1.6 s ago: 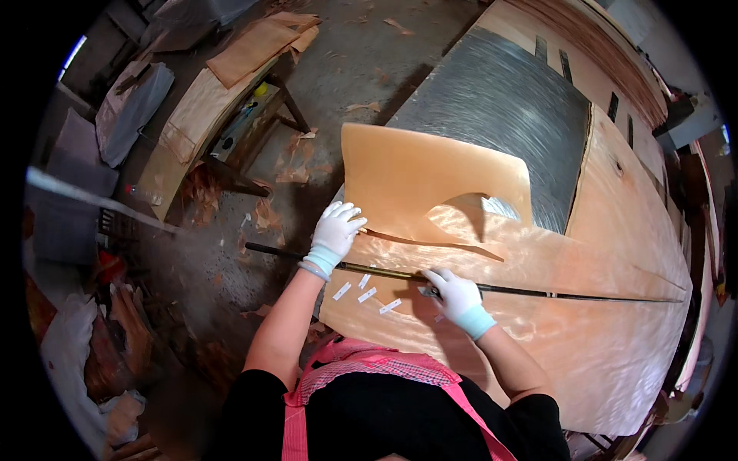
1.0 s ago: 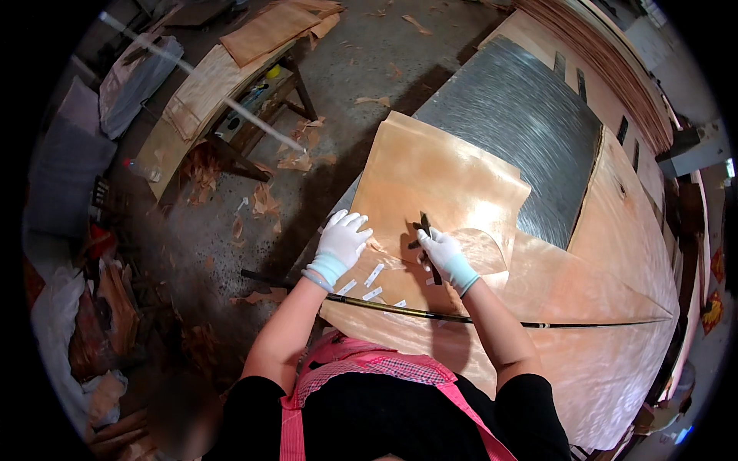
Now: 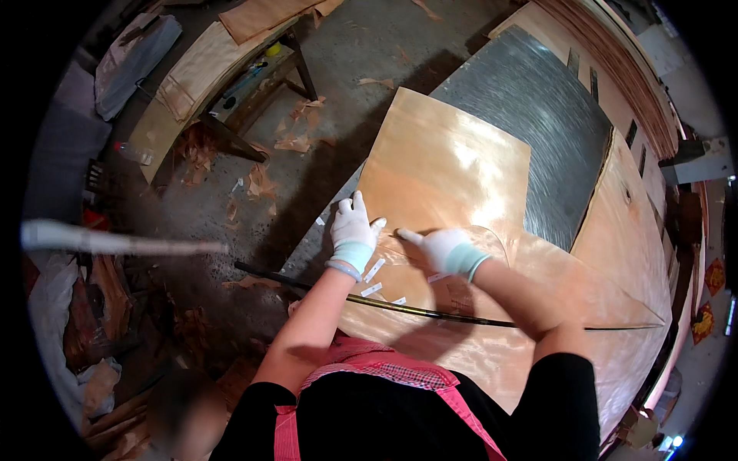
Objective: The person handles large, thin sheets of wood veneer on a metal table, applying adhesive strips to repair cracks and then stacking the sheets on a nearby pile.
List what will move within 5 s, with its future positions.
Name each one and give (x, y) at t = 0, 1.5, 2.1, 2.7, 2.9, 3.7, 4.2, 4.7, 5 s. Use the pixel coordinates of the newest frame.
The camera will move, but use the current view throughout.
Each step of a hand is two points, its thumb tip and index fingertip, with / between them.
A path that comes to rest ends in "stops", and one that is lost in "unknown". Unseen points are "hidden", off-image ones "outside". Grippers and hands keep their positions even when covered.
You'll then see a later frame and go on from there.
small veneer sheet with cut-outs: (447, 171) (447, 171) (447, 171) (448, 139) stops
dark utility knife: (417, 239) hidden (461, 211) (451, 183) (430, 200) (404, 234) (405, 228) (352, 241) (374, 284)
long white perforated tape: (121, 242) (121, 242) (121, 242) (121, 242) (121, 242) (121, 242) (215, 19) (259, 71) (232, 106)
narrow curved veneer strip: hidden (433, 246) (482, 341) stops
left hand: (380, 222)/(356, 193) (380, 221)/(360, 187) (384, 222)/(357, 178) (380, 221)/(355, 175) (379, 220)/(351, 176) (178, 201)/(190, 149) (240, 158)/(240, 124) (347, 251)/(346, 238) (311, 277)/(299, 242)
right hand: (426, 256)/(407, 231) (439, 307)/(436, 299) (461, 218)/(458, 205) (458, 197)/(463, 199) (430, 205)/(426, 198) (401, 236)/(398, 226) (397, 232)/(398, 223) (340, 259)/(333, 233) (359, 292)/(352, 283)

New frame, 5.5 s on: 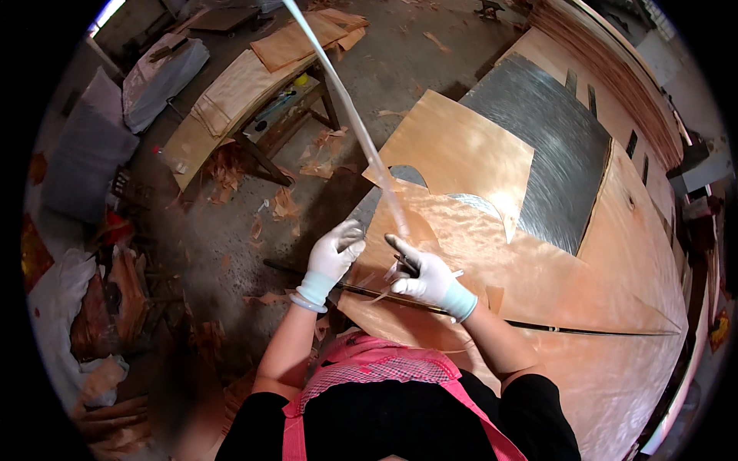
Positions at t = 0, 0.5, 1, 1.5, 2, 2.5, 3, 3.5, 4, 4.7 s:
small veneer sheet with cut-outs: (455, 148) (455, 148) (455, 148) (455, 148) (455, 148) (455, 148) (455, 148) (458, 150) (457, 177) (338, 115)
dark utility knife: (407, 266) (432, 257) (429, 237) (429, 237) (429, 237) (440, 230) (443, 256) (452, 196) (430, 225) (447, 326)
short white tape piece: hidden (395, 266) (390, 218) (396, 222) stops
short white tape piece: hidden hidden hidden hidden (354, 217) (422, 234) stops
left hand: (367, 247)/(359, 223) (380, 284)/(382, 283) (389, 229)/(390, 232) (395, 229)/(393, 235) (358, 231)/(354, 235) (412, 247)/(410, 255) (406, 249)/(394, 250) (402, 260)/(395, 230) (392, 230)/(393, 186) (268, 114)/(274, 104)
right hand: (388, 294)/(389, 241) (418, 272)/(417, 242) (416, 245)/(410, 224) (414, 247)/(404, 217) (410, 252)/(392, 230) (426, 236)/(432, 239) (444, 257)/(430, 233) (440, 196)/(448, 180) (445, 227)/(438, 209) (434, 324)/(470, 327)

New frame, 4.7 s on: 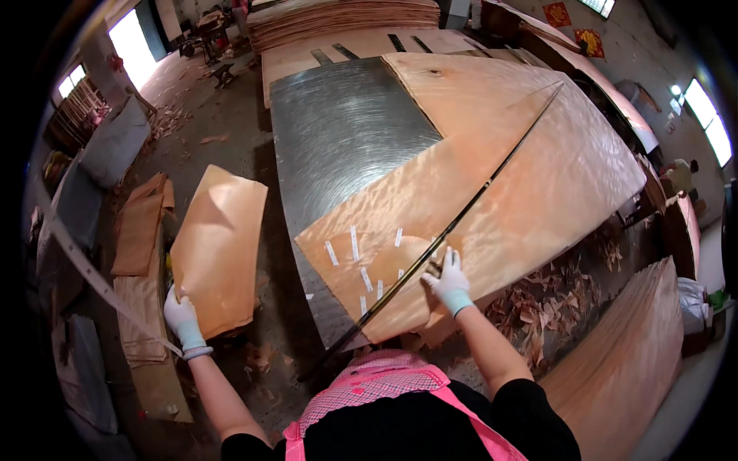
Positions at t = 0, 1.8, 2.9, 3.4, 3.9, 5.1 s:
small veneer sheet with cut-outs: (219, 248) (138, 233) stops
large veneer sheet: (490, 202) (500, 201) (514, 229) (515, 231) (509, 240) (573, 322)
long black rod: (464, 213) (464, 213) (324, 315) (322, 319) (320, 322) outside
dark utility knife: (436, 266) (331, 228) hidden hidden hidden hidden
left hand: (181, 295)/(177, 285) (239, 337)/(244, 336) (295, 343)/(286, 348) (298, 343)/(288, 349) (298, 346)/(290, 351) (331, 388)/(335, 385)
right hand: (428, 276)/(447, 248) (328, 236)/(342, 219) (398, 378)/(388, 383) (413, 331)/(407, 337) (401, 370)/(387, 367) outside

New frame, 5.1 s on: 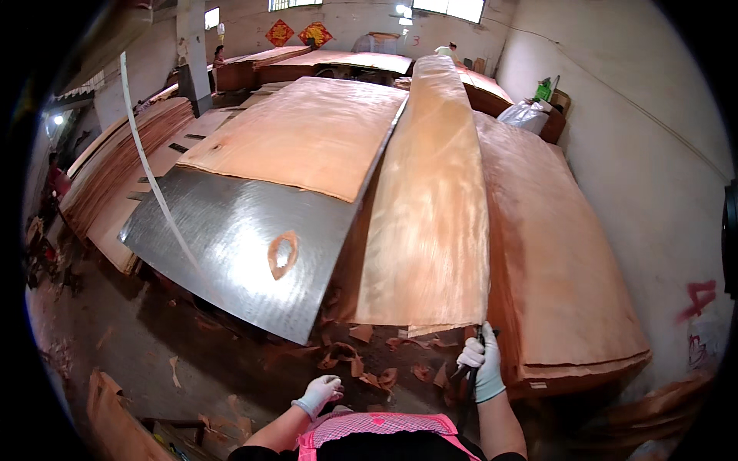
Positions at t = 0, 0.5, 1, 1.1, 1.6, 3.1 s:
large veneer sheet: (429, 196) (526, 246) (571, 254) (577, 254) (604, 265) (586, 295)
long black rod: (480, 340) (598, 376) (635, 376) (640, 376) (658, 374) (645, 380)
left hand: (341, 380)/(342, 379) (402, 352)/(407, 367) (401, 344)/(416, 335) (407, 343)/(417, 336) (503, 353)/(502, 347) (517, 361)/(514, 365)
right hand: (492, 324)/(488, 351) (605, 365)/(600, 388) (635, 371)/(631, 380) (641, 368)/(637, 375) (652, 355)/(648, 358) (640, 346)/(638, 354)

